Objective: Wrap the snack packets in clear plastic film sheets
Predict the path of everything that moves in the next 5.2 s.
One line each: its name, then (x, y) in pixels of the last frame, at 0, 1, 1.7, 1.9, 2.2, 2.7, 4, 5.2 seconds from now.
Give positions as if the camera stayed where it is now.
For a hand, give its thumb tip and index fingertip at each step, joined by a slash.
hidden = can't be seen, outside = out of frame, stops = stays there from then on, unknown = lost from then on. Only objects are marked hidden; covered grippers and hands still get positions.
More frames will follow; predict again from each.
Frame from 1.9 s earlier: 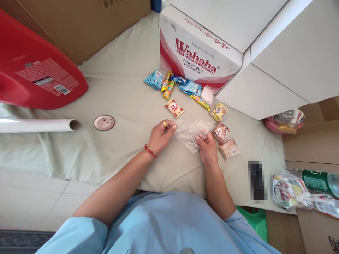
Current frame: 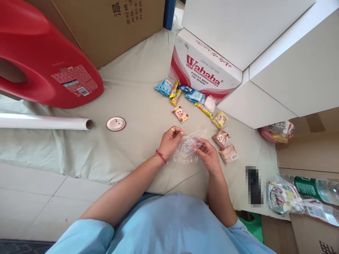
clear plastic film sheet: (187, 147) (196, 139) (195, 143) (194, 141) (192, 142) (191, 144) (197, 136) (189, 142)
left hand: (186, 133)/(182, 135) (178, 128)/(176, 130) (182, 133)/(185, 136) (193, 142)/(188, 143) (178, 129)/(177, 136) (172, 125)/(172, 138) (185, 132)/(180, 142) unknown
right hand: (194, 148)/(195, 141) (213, 141)/(213, 141) (203, 147)/(205, 141) (196, 141)/(194, 142) (209, 140)/(205, 143) (209, 154)/(209, 152) (214, 137)/(219, 128) (202, 164)/(197, 161)

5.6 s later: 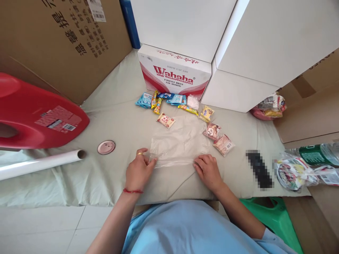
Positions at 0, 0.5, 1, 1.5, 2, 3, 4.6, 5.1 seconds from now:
clear plastic film sheet: (178, 145) (182, 146) (177, 145) (175, 148) stops
white paper bowl with blue pattern: hidden hidden (113, 73) (113, 73) (113, 73) (142, 96) (203, 90) (212, 92)
bunch of crumpled plastic film wads: hidden hidden (111, 67) (111, 67) (111, 67) hidden (192, 101) (188, 104)
left hand: (155, 157)/(149, 150) (165, 150)/(166, 147) (164, 141)/(162, 131) (165, 150)/(162, 135) (163, 149)/(161, 136) (159, 147)/(161, 137) (154, 146)/(159, 139) (154, 146)/(159, 138)
right hand: (195, 164)/(193, 162) (198, 167)/(194, 163) (205, 179)/(198, 174) (183, 161)/(180, 148) (185, 133)/(182, 129) (159, 95)/(157, 94) (207, 103)/(212, 99) unknown

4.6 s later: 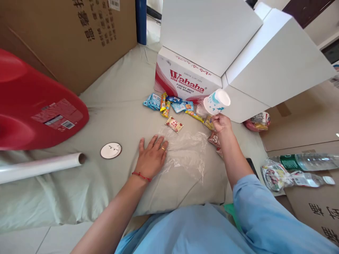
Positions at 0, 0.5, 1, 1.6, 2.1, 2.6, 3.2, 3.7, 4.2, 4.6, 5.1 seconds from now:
white paper bowl with blue pattern: (217, 102) (224, 104) (232, 107) (229, 135) hidden hidden hidden hidden hidden hidden hidden
bunch of crumpled plastic film wads: (202, 109) (198, 111) (193, 113) (193, 113) (193, 113) (193, 113) (194, 115) (204, 107) (212, 109) stops
left hand: (166, 150)/(169, 143) (165, 150)/(169, 142) (166, 150)/(169, 142) (165, 150)/(169, 142) (168, 150)/(174, 134) (167, 150)/(172, 135) (166, 150)/(168, 141) stops

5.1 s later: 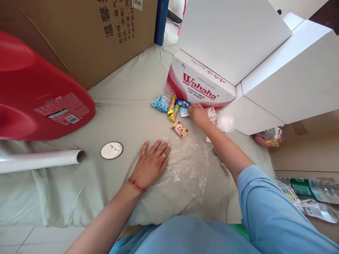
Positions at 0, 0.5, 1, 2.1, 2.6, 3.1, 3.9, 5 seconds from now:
light blue snack packet: (184, 111) (183, 111) (192, 113) (190, 112) (190, 112) (189, 112) (195, 125) (181, 163)
left hand: (166, 158)/(171, 149) (166, 158)/(172, 150) (166, 158)/(171, 150) (166, 158)/(171, 150) (167, 159)/(171, 151) (172, 179)/(173, 151) (170, 184)/(174, 153) (172, 185)/(171, 152)
right hand: (190, 111)/(188, 112) (184, 113)/(189, 109) (196, 115)/(195, 112) (191, 112)/(193, 111) (190, 113)/(192, 112) (189, 115)/(190, 110) (192, 133)/(193, 130) (184, 171)/(183, 163)

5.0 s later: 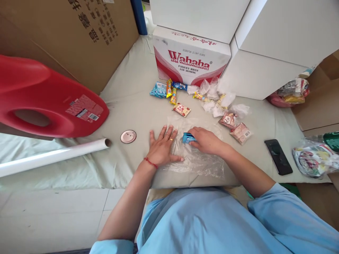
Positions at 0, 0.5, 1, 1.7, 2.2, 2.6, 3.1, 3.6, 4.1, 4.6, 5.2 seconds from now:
clear plastic film sheet: (195, 154) (195, 154) (195, 154) (196, 133) (194, 132) (192, 131) (191, 134) (194, 139) (197, 139) (205, 136) (198, 138)
left hand: (184, 157)/(177, 130) (183, 157)/(177, 131) (178, 155)/(173, 130) (160, 158)/(174, 145) (158, 130)/(157, 130) (179, 146)/(189, 138) (186, 144)/(192, 138) (161, 134)/(165, 133) (176, 143)/(172, 132) (193, 143)/(197, 139) (194, 155)/(200, 142)
right hand: (191, 143)/(189, 137) (191, 145)/(187, 135) (195, 141)/(191, 132) (212, 146)/(207, 146) (219, 132)/(215, 131) (195, 124)/(194, 118) (193, 131)/(192, 132) (192, 147)/(183, 145) (189, 148)/(181, 147) (194, 150)/(188, 150) (205, 137)/(203, 137)

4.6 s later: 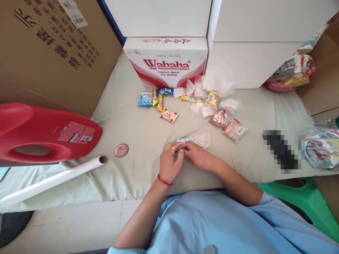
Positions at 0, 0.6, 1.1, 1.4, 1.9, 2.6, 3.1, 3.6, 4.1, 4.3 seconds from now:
clear plastic film sheet: (190, 143) (182, 146) (173, 140) (174, 140) (257, 98) (239, 90) stops
light blue snack packet: (180, 145) (179, 146) (173, 140) (175, 139) (257, 98) (239, 90) stops
pale brown snack packet: (235, 130) (235, 130) (235, 130) (235, 130) (235, 130) (235, 130) (246, 111) (249, 103) stops
dark brown snack packet: (219, 118) (219, 118) (219, 118) (219, 118) (219, 118) (219, 118) (219, 118) (217, 116) (234, 126) (234, 125)
crumpled plastic film wad: (207, 111) (207, 111) (207, 111) (207, 111) (207, 111) (207, 111) (207, 111) (207, 111) (223, 128) (222, 126)
left hand: (180, 150)/(185, 145) (186, 160)/(190, 147) (174, 172)/(181, 166) (173, 171)/(179, 168) (173, 170)/(179, 167) (174, 169)/(178, 166) (175, 169)/(179, 166) (175, 169)/(179, 166) (175, 169)/(179, 166) (177, 168)/(181, 164)
right hand: (184, 156)/(178, 156) (194, 141)/(192, 141) (166, 152)/(171, 142) (176, 144)/(175, 140) (273, 97)/(273, 97) (257, 106)/(256, 104) (246, 116)/(244, 109) (222, 116)/(220, 111) (236, 135)/(228, 130) (237, 133)/(229, 129)

